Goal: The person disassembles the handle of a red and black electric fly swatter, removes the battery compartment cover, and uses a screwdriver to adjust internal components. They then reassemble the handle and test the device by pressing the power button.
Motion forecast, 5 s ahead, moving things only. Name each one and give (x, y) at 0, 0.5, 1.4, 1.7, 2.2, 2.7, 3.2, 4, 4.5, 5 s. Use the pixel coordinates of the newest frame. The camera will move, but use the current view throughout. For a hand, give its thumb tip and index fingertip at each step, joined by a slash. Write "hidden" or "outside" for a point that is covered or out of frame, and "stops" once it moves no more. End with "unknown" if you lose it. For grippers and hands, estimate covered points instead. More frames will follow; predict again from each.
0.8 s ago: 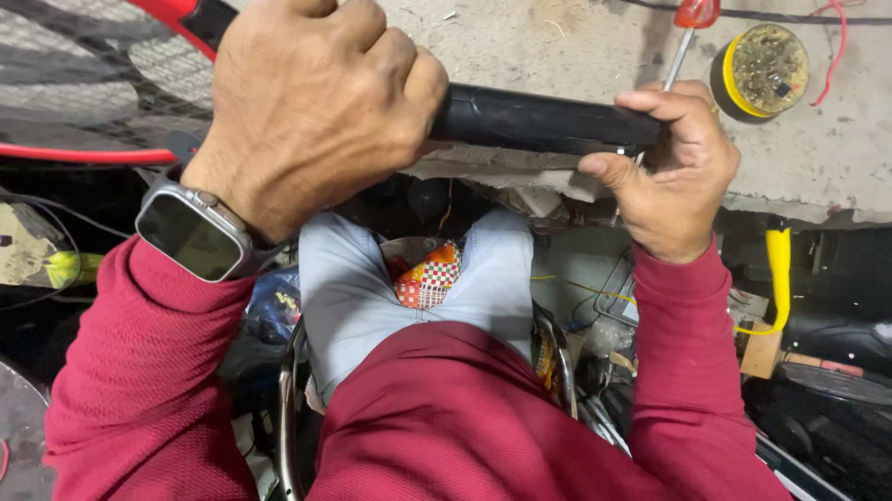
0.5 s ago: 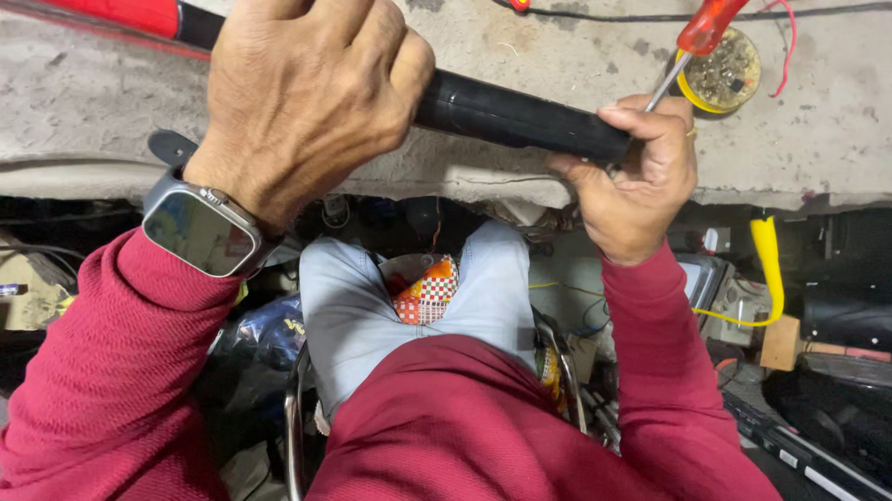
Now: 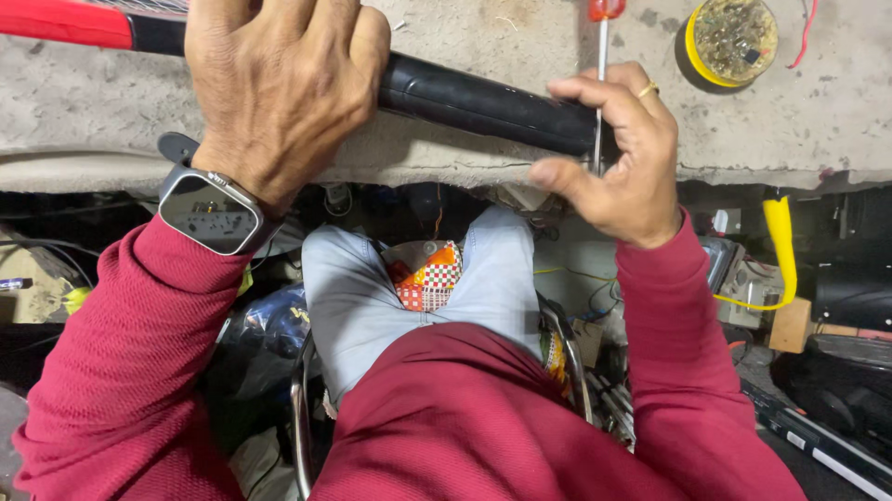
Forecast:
red and black electric fly swatter: (286, 58) (249, 85) (288, 27) (309, 5) (409, 9) (389, 73) (386, 88) (309, 44) (315, 55) (322, 50)
red-handled screwdriver: (602, 56) (569, 65) (549, 35) (544, 37) (547, 3) (509, 68) (483, 76) (490, 69) (541, 67) (533, 99)
left hand: (334, 47)/(325, 67) (323, 70)/(320, 69) (454, 123)/(429, 68) (468, 104)/(436, 47) (411, 109)/(407, 58) (282, 26)/outside (300, 10)/(335, 33) (414, 128)/(358, 2) (426, 133)/(407, 53) (439, 145)/(422, 55)
right hand: (519, 169)/(552, 105) (493, 154)/(527, 104) (489, 135)/(516, 93) (496, 108)/(512, 66) (480, 78)/(497, 50) (505, 94)/(481, 134) (429, 160)/(449, 79) (419, 139)/(438, 74) (439, 150)/(490, 88) (444, 171)/(422, 111)

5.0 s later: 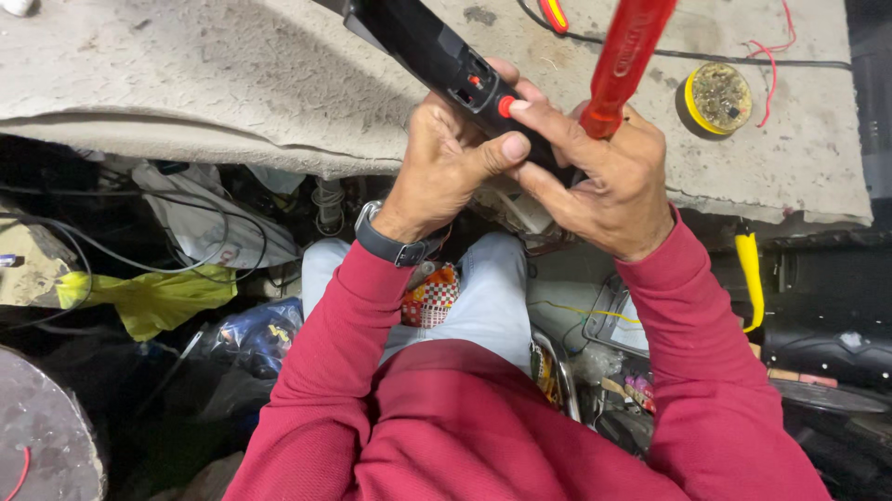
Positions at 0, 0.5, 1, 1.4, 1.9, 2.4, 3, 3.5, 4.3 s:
red and black electric fly swatter: (439, 56) (450, 56) (446, 60) (424, 93) (434, 77) (406, 71) (349, 101) (358, 101) (400, 91)
red-handled screwdriver: (608, 109) (613, 111) (626, 123) (602, 187) (613, 196) (623, 155) (634, 112) (587, 122) (591, 48)
left hand: (521, 140)/(509, 72) (532, 140)/(518, 71) (521, 150)/(512, 78) (491, 179)/(491, 90) (501, 146)/(461, 34) (489, 167)/(462, 53) (452, 188)/(442, 53) (458, 188)/(442, 58) (475, 170)/(438, 55)
right hand: (516, 165)/(522, 108) (522, 156)/(530, 104) (530, 175)/(562, 110) (519, 221)/(549, 152) (521, 204)/(559, 155) (736, 95)/(726, 94) (659, 46)/(656, 55) (578, 84)/(590, 81) (486, 71)/(522, 62)

